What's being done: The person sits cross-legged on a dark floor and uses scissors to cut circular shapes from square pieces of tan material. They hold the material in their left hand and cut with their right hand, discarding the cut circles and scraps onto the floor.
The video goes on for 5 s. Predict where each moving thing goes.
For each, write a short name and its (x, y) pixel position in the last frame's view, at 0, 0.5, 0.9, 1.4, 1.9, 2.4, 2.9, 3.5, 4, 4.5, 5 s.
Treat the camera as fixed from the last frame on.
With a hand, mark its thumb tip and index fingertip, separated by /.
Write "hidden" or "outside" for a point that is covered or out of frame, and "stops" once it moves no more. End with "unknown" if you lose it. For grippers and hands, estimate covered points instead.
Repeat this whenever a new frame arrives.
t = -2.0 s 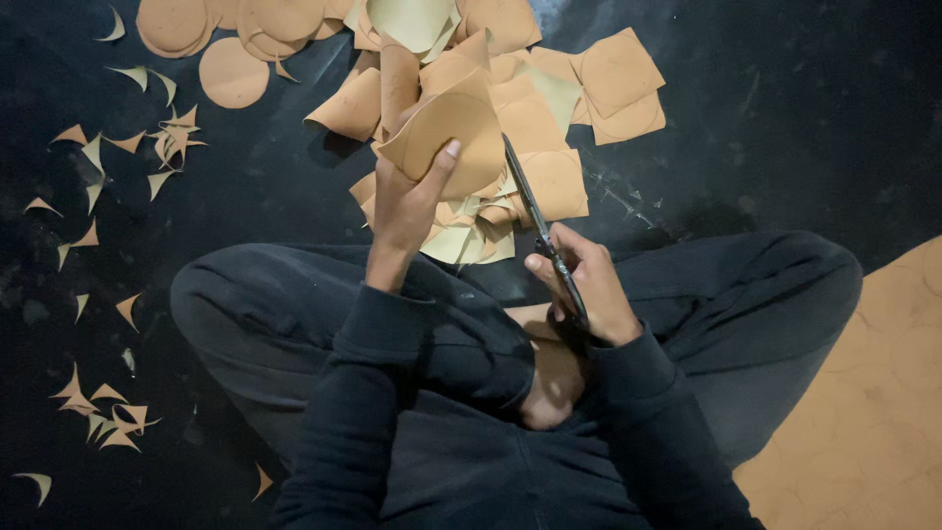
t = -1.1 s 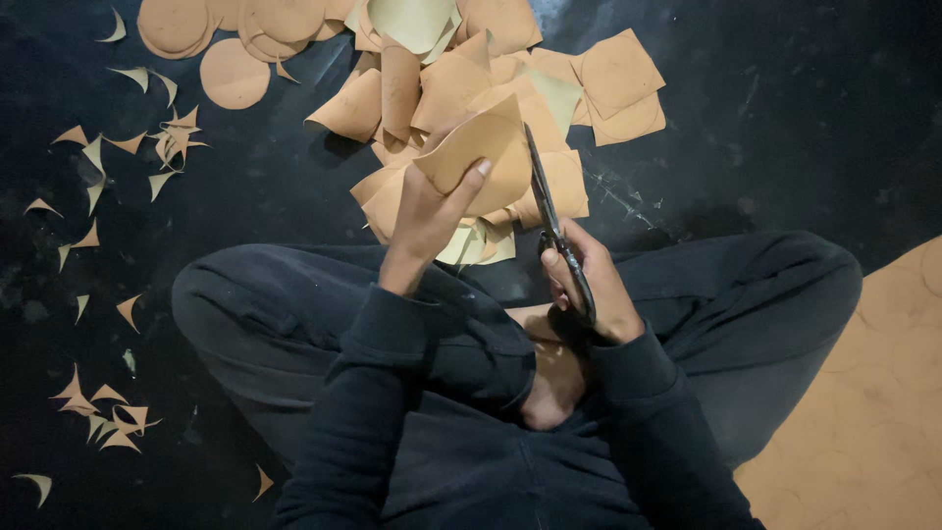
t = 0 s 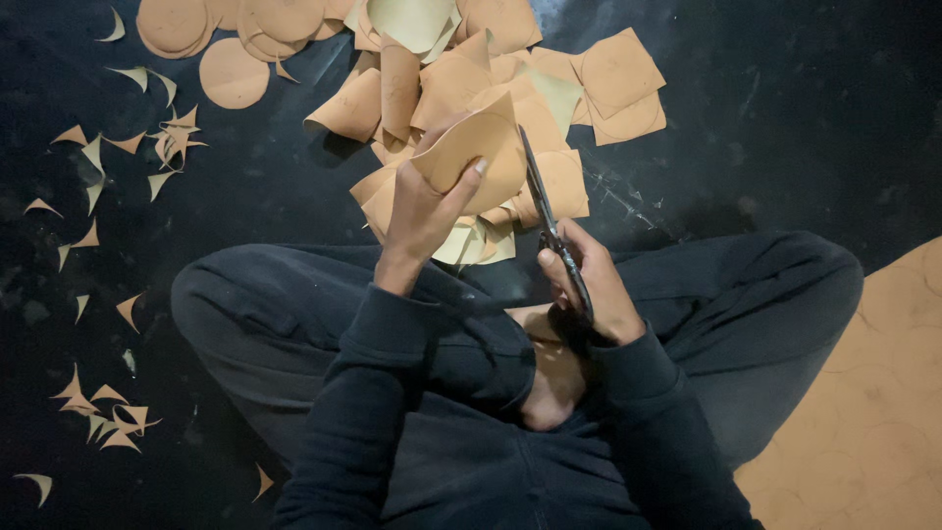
tan piece with circle outline: (477, 153) (479, 154) (477, 153) (481, 167) (483, 169) (472, 168) (460, 168) (453, 170) (464, 178) (458, 180) (452, 182)
left hand: (485, 161)/(469, 114) (484, 157)/(467, 108) (483, 159)/(469, 116) (486, 165)/(488, 127) (487, 165)/(489, 128) (473, 154)/(460, 134) (461, 144)/(450, 128) (461, 143)/(444, 127) (471, 152)/(464, 133) (462, 152)/(453, 134) (469, 155)/(457, 139)

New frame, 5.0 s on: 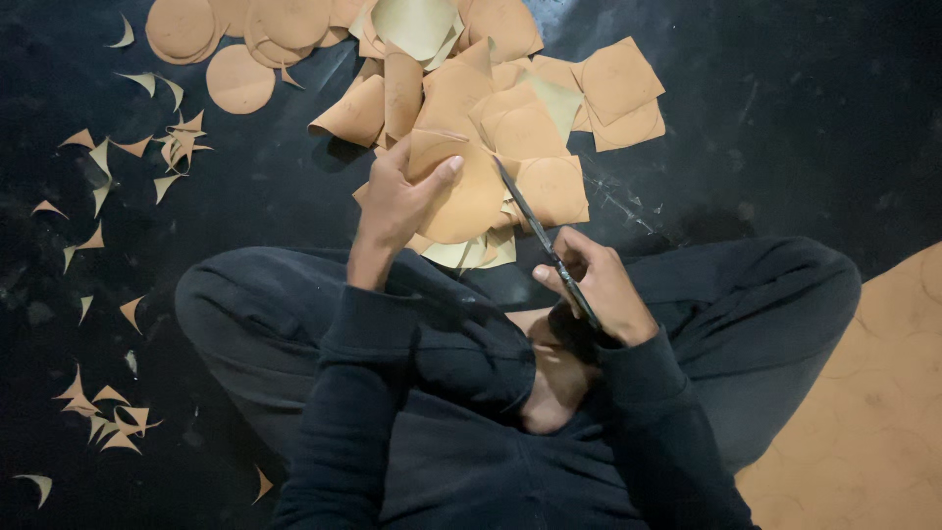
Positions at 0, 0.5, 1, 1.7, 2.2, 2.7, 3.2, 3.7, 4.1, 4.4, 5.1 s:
black scissors: (549, 250) (552, 251) (550, 252) (547, 256) (546, 259) (545, 258) (546, 257) (566, 226) (592, 199) (596, 182) (627, 159)
tan piece with circle outline: (455, 187) (457, 189) (454, 195) (450, 200) (446, 206) (453, 213) (450, 215) (507, 260) (522, 214) (525, 193) (525, 102)
left hand: (471, 161)/(460, 144) (466, 166)/(458, 148) (465, 173)/(459, 157) (462, 178)/(459, 166) (461, 185)/(459, 172) (458, 187)/(460, 175) (461, 194)/(461, 183) (515, 243)/(523, 220) (518, 193)/(519, 182) (536, 190)/(526, 181) (520, 97)/(506, 80)
right hand: (538, 270)/(558, 271) (537, 267)/(561, 271) (538, 272)/(559, 273) (533, 276)/(559, 273) (530, 279)/(562, 278) (529, 278)/(556, 278) (529, 282)/(559, 282) (535, 251)/(558, 241) (550, 217)/(572, 216) (556, 193)/(575, 196) (640, 186)/(590, 186)

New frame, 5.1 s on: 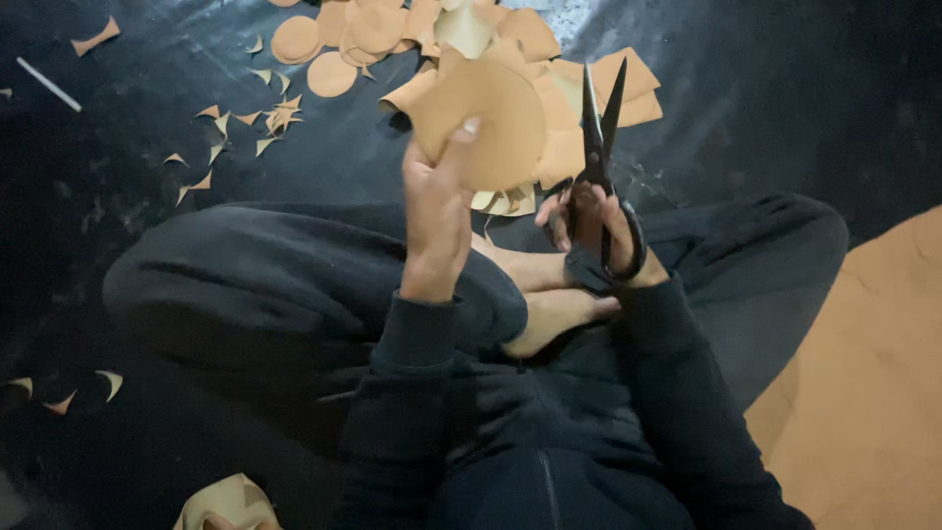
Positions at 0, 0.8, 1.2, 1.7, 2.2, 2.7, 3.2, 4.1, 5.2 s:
black scissors: (599, 169) (547, 260) (539, 261) (551, 264) (553, 264) (551, 263) (551, 264) (556, 259) (544, 276)
tan piece with circle outline: (483, 122) (476, 222) (468, 222) (475, 216) (481, 219) (480, 218) (482, 219) (487, 219) (459, 229)
left hand: (475, 119)/(462, 100) (480, 215)/(464, 198) (474, 215)/(457, 193) (465, 207)/(450, 197) (479, 212)/(466, 198) (478, 211)/(463, 196) (468, 210)/(456, 190) (477, 210)/(464, 194) (458, 206)/(447, 177)
right hand: (614, 197)/(563, 198) (547, 276)/(529, 283) (533, 285)/(533, 290) (543, 290)/(539, 294) (544, 286)/(542, 291) (546, 283)/(546, 296) (546, 283)/(547, 297) (550, 284)/(543, 286) (533, 295)/(548, 294)

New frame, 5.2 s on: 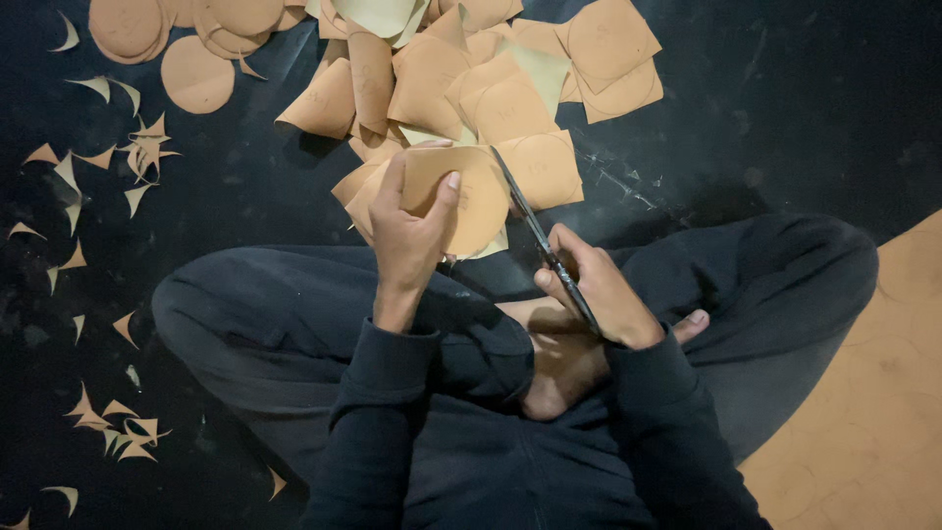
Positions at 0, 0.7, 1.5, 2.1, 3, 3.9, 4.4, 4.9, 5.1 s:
black scissors: (546, 247) (547, 249) (544, 256) (543, 257) (540, 257) stops
tan piece with circle outline: (455, 199) (455, 203) (447, 210) (448, 215) (435, 213) (454, 238) stops
left hand: (452, 174)/(440, 142) (450, 176)/(439, 142) (451, 188)/(441, 142) (459, 204)/(453, 147) (435, 184)/(433, 174) (467, 211)/(466, 201) (461, 209)/(462, 200) stops
right hand: (535, 268)/(551, 266) (532, 271)/(550, 267) (529, 281)/(557, 275) (530, 281)/(556, 278) (527, 288)/(558, 286) (526, 286)/(547, 280) stops

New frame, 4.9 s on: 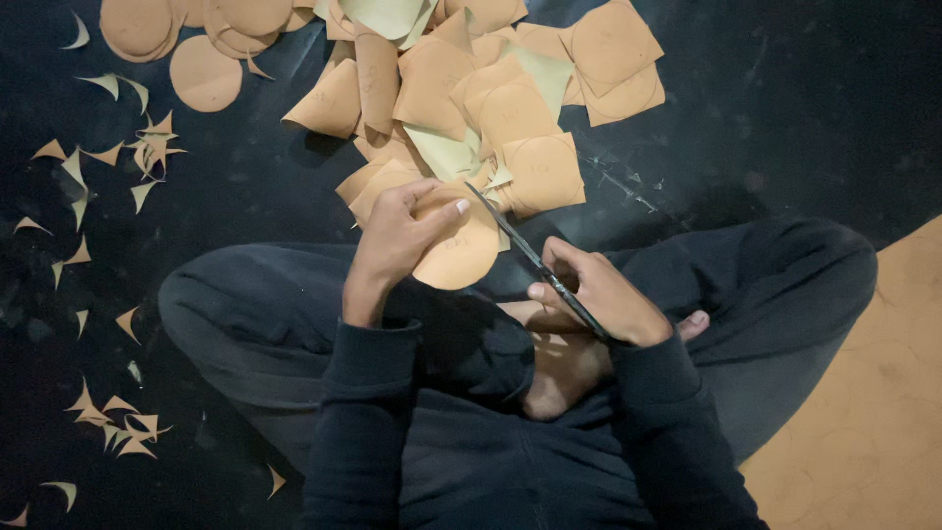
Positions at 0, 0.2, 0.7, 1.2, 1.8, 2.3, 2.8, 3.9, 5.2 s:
tan piece with circle outline: (452, 237) (453, 236) (470, 203) (463, 203) (463, 211) (468, 215) (456, 223) (448, 235) (443, 210)
left hand: (459, 204)/(462, 197) (463, 209)/(466, 201) (455, 175)/(456, 177) (450, 170)/(446, 170) (459, 178)/(455, 177) (467, 183)/(463, 182) (463, 193)/(458, 186) (464, 211)/(458, 200) (439, 183)/(432, 168)
right hand: (529, 290)/(550, 285) (525, 291)/(550, 287) (533, 270)/(554, 275) (530, 268)/(550, 277) (527, 273)/(545, 274) (529, 274)/(545, 279) (526, 279)/(547, 275) (523, 286)/(542, 281) (516, 280)/(543, 277)

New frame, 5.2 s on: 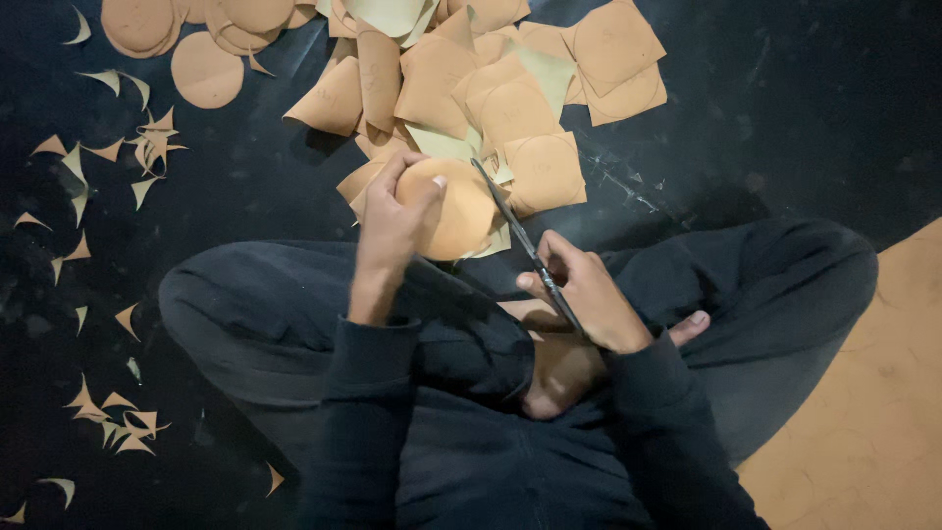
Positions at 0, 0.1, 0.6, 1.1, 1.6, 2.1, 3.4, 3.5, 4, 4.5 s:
black scissors: (531, 255) (532, 253) (533, 254) (530, 258) (527, 259) (524, 259) (529, 258) (539, 240) (553, 232) (556, 230)
tan piece with circle outline: (445, 208) (447, 206) (450, 206) (443, 213) (438, 212) (439, 215) (449, 228) (449, 232) (301, 59) (251, 42)
left hand: (441, 180)/(433, 166) (443, 179)/(434, 160) (458, 167)/(447, 155) (457, 175)/(450, 160) (451, 176)/(445, 165) (455, 180)/(449, 171) (462, 195)/(469, 191) (460, 212)/(468, 209) (318, 152)/(282, 140) (419, 221)/(384, 175)
right hand: (517, 278)/(544, 276) (512, 279)/(544, 273) (519, 269)/(541, 275) (520, 276)/(540, 280) (514, 282)/(540, 286) (512, 285)/(536, 291) (520, 281)/(534, 282) (533, 261)/(547, 267) (542, 241)/(550, 264) (537, 243)/(553, 260)

